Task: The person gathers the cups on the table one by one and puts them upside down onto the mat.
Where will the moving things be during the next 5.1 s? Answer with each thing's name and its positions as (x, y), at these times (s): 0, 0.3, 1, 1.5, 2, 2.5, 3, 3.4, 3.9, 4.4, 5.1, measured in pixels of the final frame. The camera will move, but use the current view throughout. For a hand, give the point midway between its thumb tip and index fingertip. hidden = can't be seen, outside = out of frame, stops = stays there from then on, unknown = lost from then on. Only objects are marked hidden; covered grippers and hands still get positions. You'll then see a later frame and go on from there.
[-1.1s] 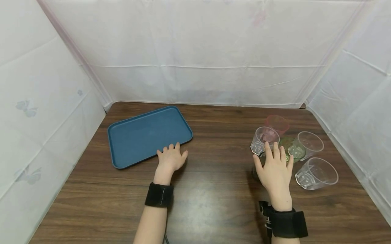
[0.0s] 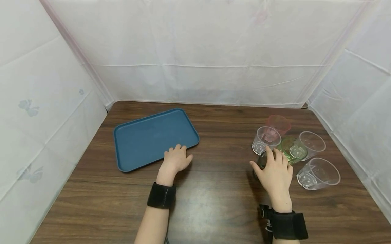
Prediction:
blue plastic tray: (156, 139) (160, 143) (167, 148) (174, 152) (181, 154) (189, 157) (195, 160) (199, 162) (202, 165) stops
dark smoky-gray cup: (267, 166) (267, 166) (267, 165) (263, 162) (257, 158) (252, 156) (248, 156) (246, 156) (242, 156) (233, 154) (223, 154)
left hand: (184, 151) (189, 153) (193, 160) (198, 165) (203, 171) (212, 179) (218, 186) (221, 191) (228, 188) (211, 148) (212, 143)
right hand: (255, 155) (255, 155) (255, 156) (255, 150) (254, 145) (249, 144) (245, 143) (243, 144) (240, 144) (236, 143) (227, 143)

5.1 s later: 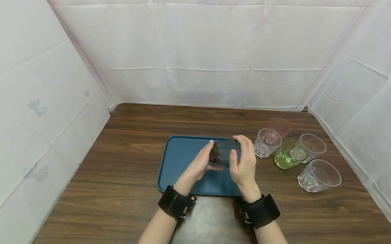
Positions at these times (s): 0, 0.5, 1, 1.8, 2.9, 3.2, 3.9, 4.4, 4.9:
dark smoky-gray cup: (225, 153) (222, 153) (217, 150) (216, 147) stops
left hand: (214, 143) (209, 140) (202, 137) (200, 137) (207, 140) (209, 140) stops

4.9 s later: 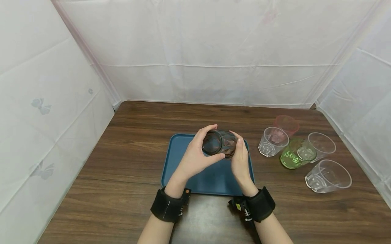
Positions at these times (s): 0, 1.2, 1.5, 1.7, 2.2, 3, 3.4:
dark smoky-gray cup: (219, 144) (216, 144) (216, 143) (215, 143) (212, 141) (203, 141) (192, 138)
left hand: (216, 140) (218, 140) (217, 139) (217, 138) (215, 137) (204, 136) (192, 134)
right hand: (230, 136) (224, 138) (222, 138) (220, 144) (215, 146) (234, 141) (254, 137)

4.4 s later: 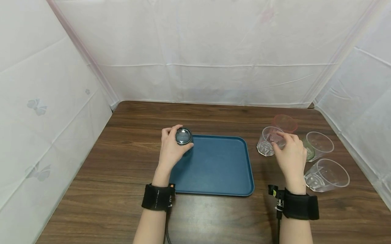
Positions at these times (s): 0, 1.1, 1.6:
right hand: (271, 138) (286, 146) (287, 145)

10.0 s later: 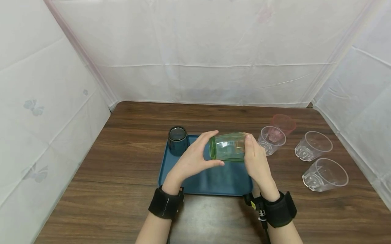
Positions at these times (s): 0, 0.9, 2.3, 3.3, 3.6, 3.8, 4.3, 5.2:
green translucent cup: (228, 147) (226, 146) (222, 145) (220, 145) (219, 144) (218, 144) (215, 142) (213, 141)
left hand: (217, 147) (216, 146) (214, 143) (214, 142) (214, 141) (214, 141) (212, 139) (214, 143)
right hand: (242, 143) (238, 136) (233, 135) (232, 138) (230, 138) (229, 139) (226, 141) (223, 144)

